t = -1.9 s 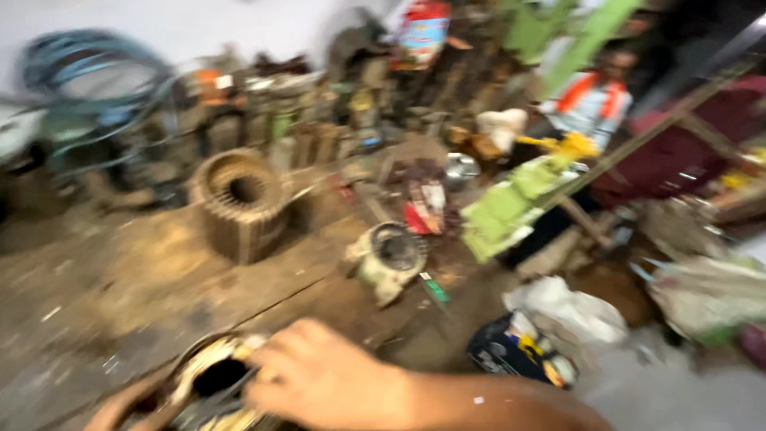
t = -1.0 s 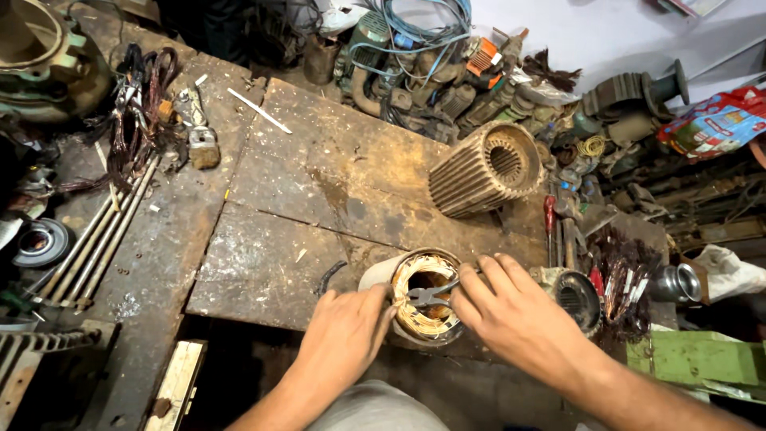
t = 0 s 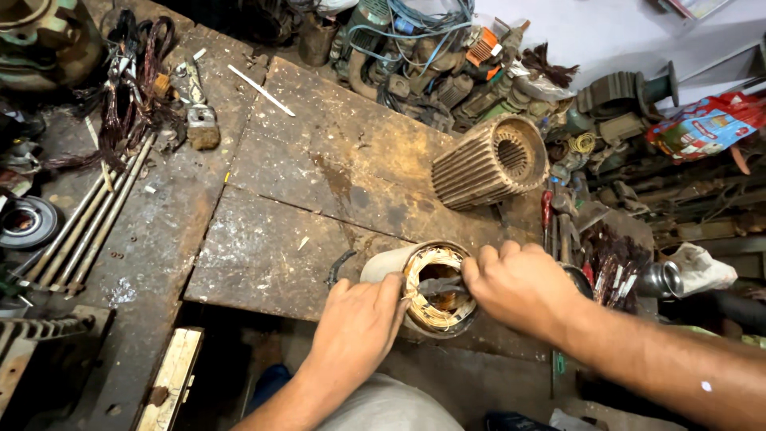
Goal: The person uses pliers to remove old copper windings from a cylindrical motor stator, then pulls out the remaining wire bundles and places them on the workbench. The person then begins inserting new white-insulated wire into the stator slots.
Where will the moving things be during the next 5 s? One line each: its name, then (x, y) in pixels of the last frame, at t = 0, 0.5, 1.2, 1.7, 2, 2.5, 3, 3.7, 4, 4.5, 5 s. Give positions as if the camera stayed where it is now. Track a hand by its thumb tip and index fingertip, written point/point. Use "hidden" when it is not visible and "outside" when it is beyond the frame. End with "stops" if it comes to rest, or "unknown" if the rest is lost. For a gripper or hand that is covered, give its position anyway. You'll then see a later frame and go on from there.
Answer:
grey metal pliers: (443, 286) (455, 295) (450, 315) (445, 337) (463, 309) (457, 286) (440, 285) (448, 310) (446, 319) (453, 315) (459, 302)
black lead cable with pale wire ends: (339, 266) (345, 266) (358, 271) (357, 272) (359, 271) (362, 270) (352, 270) (359, 270) (357, 270) (404, 301) (391, 303)
left hand: (407, 303)/(395, 285) (413, 329)/(389, 300) (406, 324)/(381, 313) (412, 319)/(381, 310) (422, 318)/(383, 313) (414, 321)/(381, 310) (410, 318)/(381, 310) (409, 316)/(378, 307) (404, 313)/(379, 306) (431, 312)/(396, 316) (408, 279)/(396, 293)
right hand: (489, 280)/(487, 266) (453, 316)/(471, 317) (455, 319)/(463, 359) (447, 354)/(439, 360) (502, 340)/(485, 281) (496, 309)/(461, 257) (481, 290)/(480, 272) (442, 330)/(463, 351) (437, 333)/(448, 367) (466, 333)/(482, 329) (489, 336)/(483, 280)

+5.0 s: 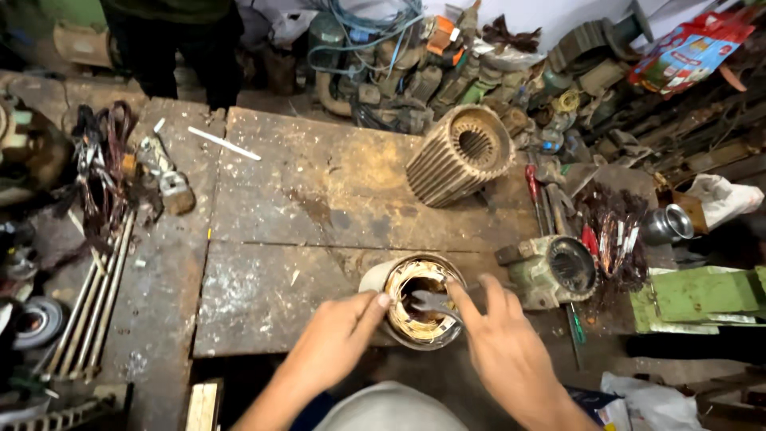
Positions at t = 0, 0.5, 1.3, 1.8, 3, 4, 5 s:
grey metal pliers: (440, 304) (430, 299) (418, 283) (432, 297) (401, 337) (407, 341) (401, 353)
black lead cable with pale wire ends: (377, 319) (368, 322) (376, 303) (375, 313) (370, 307) (378, 318) (372, 332)
left hand: (380, 295)/(378, 309) (361, 309)/(358, 310) (364, 308)/(362, 303) (360, 309)/(359, 307) (384, 317)/(366, 299) (380, 326)/(371, 327) (371, 338)/(359, 339)
right hand: (478, 330)/(458, 278) (473, 319)/(432, 272) (450, 270)/(456, 259) (449, 314)/(475, 302) (434, 353)/(417, 379) (422, 360)/(393, 373) (412, 367)/(383, 374)

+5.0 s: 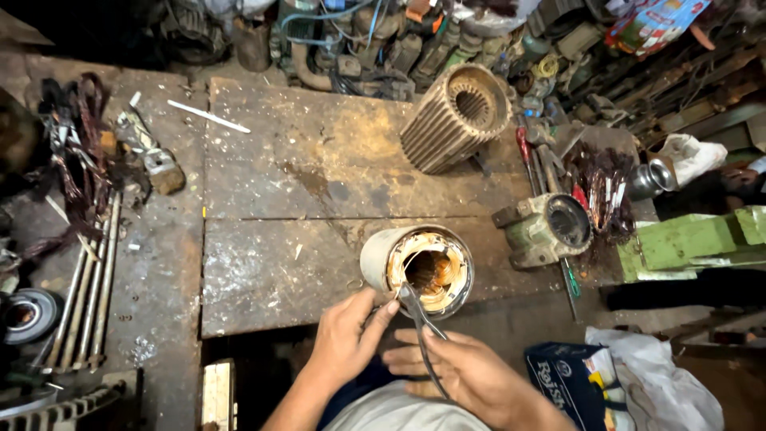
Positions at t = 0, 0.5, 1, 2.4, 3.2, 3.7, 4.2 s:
grey metal pliers: (420, 318) (423, 310) (420, 310) (409, 298) (471, 332) (496, 281) (498, 254)
black lead cable with pale wire ends: (393, 299) (378, 291) (376, 284) (384, 288) (409, 306) (392, 303) (423, 304)
left hand: (392, 305)/(379, 307) (392, 315)/(385, 308) (392, 308)/(383, 305) (387, 297)/(383, 291) (421, 246)/(411, 283) (382, 227)/(387, 259) (413, 305)/(416, 308)
right hand: (433, 331)/(403, 340) (439, 311)/(419, 333) (407, 322)/(415, 348) (396, 313)/(407, 345) (466, 341)/(451, 346) (492, 294)/(479, 279) (509, 268)/(498, 278)

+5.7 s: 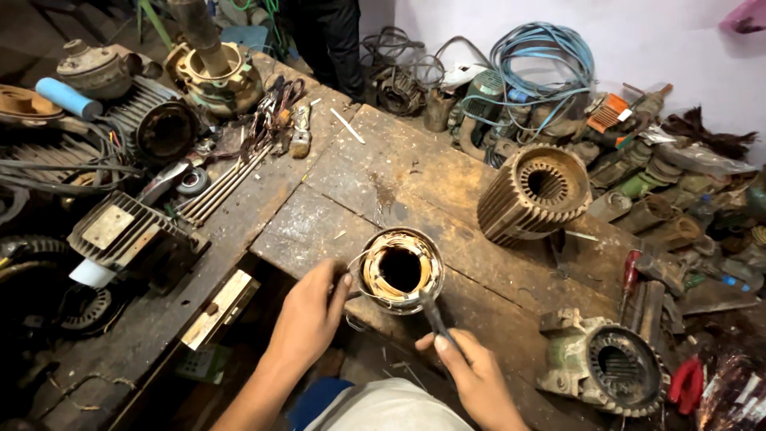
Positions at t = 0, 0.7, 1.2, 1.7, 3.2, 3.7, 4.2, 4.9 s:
grey metal pliers: (438, 323) (369, 302) (371, 304) (370, 296) (398, 332) (467, 398) outside (476, 356)
black lead cable with pale wire ends: (347, 275) (364, 283) (379, 270) (376, 258) (347, 332) (374, 383) (592, 325) (551, 274)
left hand: (349, 280)/(341, 271) (343, 281)/(346, 266) (367, 259)/(358, 259) (370, 259)/(360, 255) (332, 343)/(334, 327) (379, 375)/(385, 351) (638, 356)/(643, 343) (313, 290)/(311, 272)
right hand: (441, 345)/(427, 346) (395, 307)/(396, 337) (388, 312)/(375, 328) (380, 305)/(383, 332) (407, 343)/(391, 341) (462, 405)/(456, 419) outside (471, 372)/(487, 350)

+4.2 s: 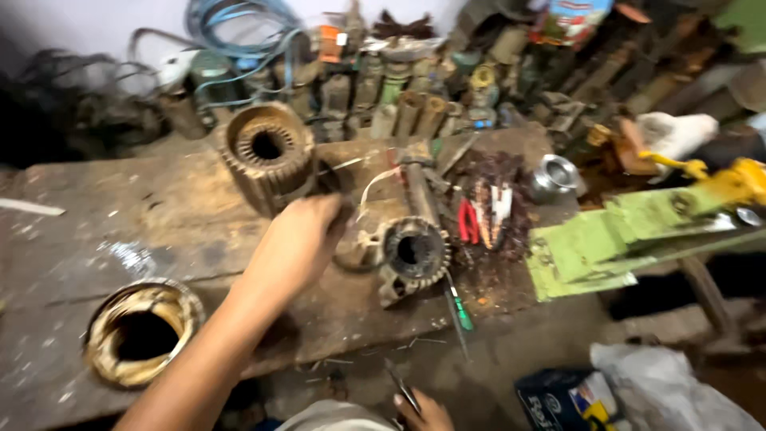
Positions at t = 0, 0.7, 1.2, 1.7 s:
grey metal pliers: (402, 387) (254, 326) (204, 321) (217, 309)
smooth cylindrical stator with windings: (144, 333) (144, 333) (107, 322) (130, 316)
black lead cable with pale wire ends: (357, 215) (300, 197) stops
left hand: (346, 226)/(345, 213) outside (45, 399)/(31, 353) (129, 352)/(141, 284)
right hand: (397, 399)/(401, 403) (302, 328)/(303, 300) (281, 323)/(277, 294) (285, 322)/(284, 289)

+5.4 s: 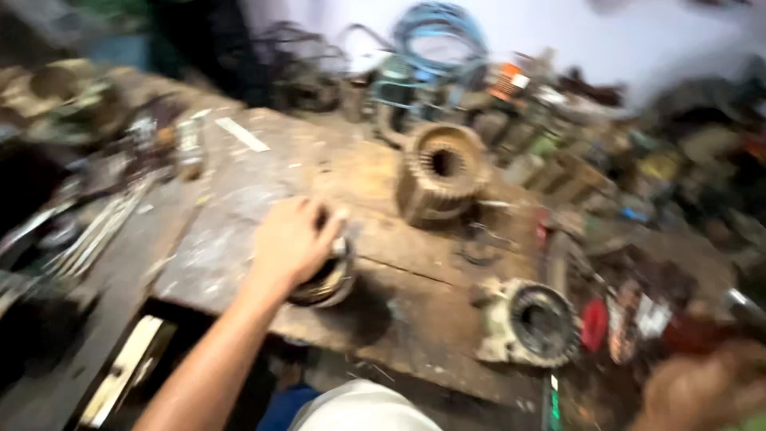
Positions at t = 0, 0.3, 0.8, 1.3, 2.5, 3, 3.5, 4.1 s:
smooth cylindrical stator with windings: (318, 268) (309, 253) (290, 244) stops
red-handled cutters: hidden (477, 358) (322, 275) (305, 265) (320, 279) (344, 311) (324, 304) (330, 289)
left hand: (336, 218)/(320, 220) (270, 246)/(263, 230) (282, 263)/(274, 238) (284, 253)/(276, 235) (327, 357)/(333, 347) (331, 349)/(346, 318) unknown
right hand: (668, 305)/(669, 306) (470, 352)/(478, 317) (359, 314)/(339, 268) (337, 291)/(329, 247) (323, 315)/(334, 287) (337, 351)/(357, 333) (335, 395)/(335, 397) (321, 369)/(329, 384)

